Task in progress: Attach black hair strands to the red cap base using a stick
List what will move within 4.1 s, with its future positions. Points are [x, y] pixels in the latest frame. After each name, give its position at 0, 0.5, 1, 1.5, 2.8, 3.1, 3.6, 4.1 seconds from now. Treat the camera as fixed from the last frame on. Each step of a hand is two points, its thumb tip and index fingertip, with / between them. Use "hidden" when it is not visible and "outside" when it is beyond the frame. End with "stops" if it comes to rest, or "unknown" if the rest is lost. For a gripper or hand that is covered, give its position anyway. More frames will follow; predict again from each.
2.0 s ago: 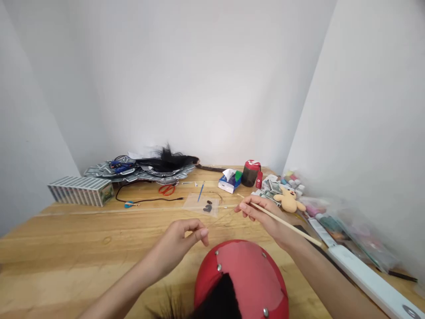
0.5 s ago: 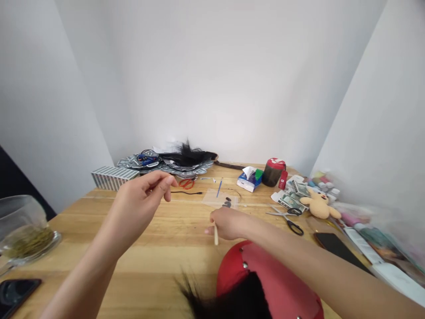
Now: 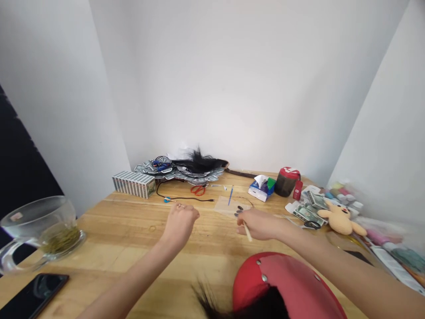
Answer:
thin wooden hook stick: [252, 247] [276, 251] [306, 256] [288, 238] [310, 233] [361, 248] [326, 288] [342, 288]
thin black hair strand: hidden hidden hidden hidden hidden hidden [278, 239] [278, 230]
left hand: [202, 217]/[198, 217] [202, 252]/[201, 244] [221, 223]/[217, 229] [251, 216]/[245, 223] [217, 185]/[217, 194] [249, 214]/[247, 227] [272, 234]/[272, 244] [282, 227]/[279, 236]

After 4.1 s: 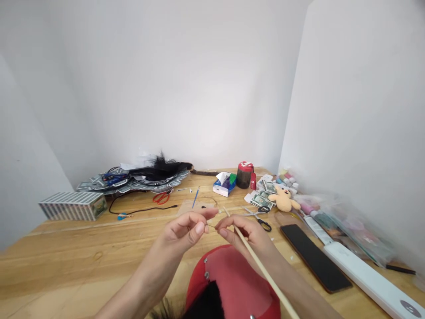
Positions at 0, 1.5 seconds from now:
thin wooden hook stick: [260, 264] [267, 285]
thin black hair strand: [211, 226] [229, 244]
left hand: [207, 223]/[207, 233] [222, 241]/[228, 255]
right hand: [219, 228]/[218, 234] [231, 234]/[233, 245]

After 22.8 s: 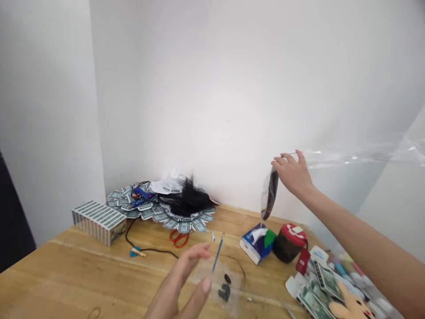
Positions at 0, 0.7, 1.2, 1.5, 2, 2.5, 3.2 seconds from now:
long clear plastic sleeve of black hair: [282, 165] [219, 240] [211, 256] [222, 254] [215, 265] [222, 260] [208, 245]
right hand: [273, 168]/[272, 163] [243, 237]/[241, 230] [229, 259]/[228, 249] [231, 259]/[230, 249] [223, 265]/[222, 256] [240, 269]/[238, 259] [272, 268]/[262, 262]

